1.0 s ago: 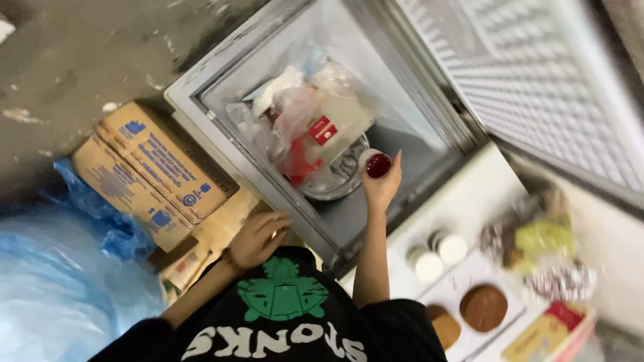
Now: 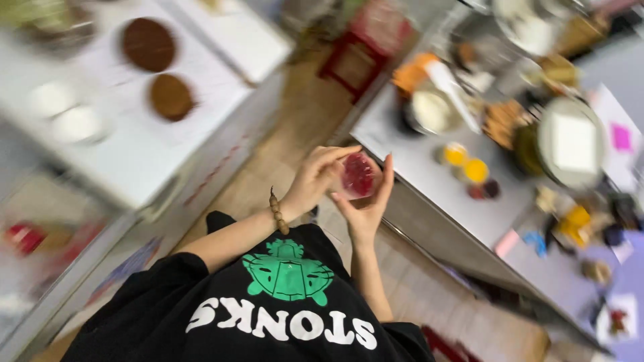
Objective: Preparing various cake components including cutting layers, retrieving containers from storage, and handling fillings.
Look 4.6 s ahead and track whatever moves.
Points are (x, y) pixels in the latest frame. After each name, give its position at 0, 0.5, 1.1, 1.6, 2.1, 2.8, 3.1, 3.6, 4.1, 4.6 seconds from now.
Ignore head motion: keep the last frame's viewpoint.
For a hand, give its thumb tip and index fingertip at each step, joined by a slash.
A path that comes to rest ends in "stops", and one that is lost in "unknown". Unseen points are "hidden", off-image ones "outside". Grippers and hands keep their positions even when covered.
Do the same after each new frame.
small cup of red jam: (358, 175) (455, 190) hidden hidden hidden (469, 182) stops
crumpled tan-orange cloth: (501, 123) (501, 123) (501, 123) (501, 123) (501, 123) (501, 123) (501, 123) (501, 123) (504, 108) (584, 108)
left hand: (350, 175)/(355, 147) (403, 157)/(406, 157) (260, 166)/(250, 154) (9, 349)/outside outside (204, 163)/(253, 149) (353, 143)/(370, 138) (417, 105)/(426, 105) (468, 115)/(472, 109) (596, 104)/(595, 96)
right hand: (330, 194)/(389, 156) (446, 183)/(487, 196) (310, 155)/(299, 139) (82, 222)/(53, 224) outside (358, 167)/(331, 148) (436, 180)/(427, 167) (496, 137)/(507, 129) (487, 121)/(502, 109) (571, 130)/(557, 118)

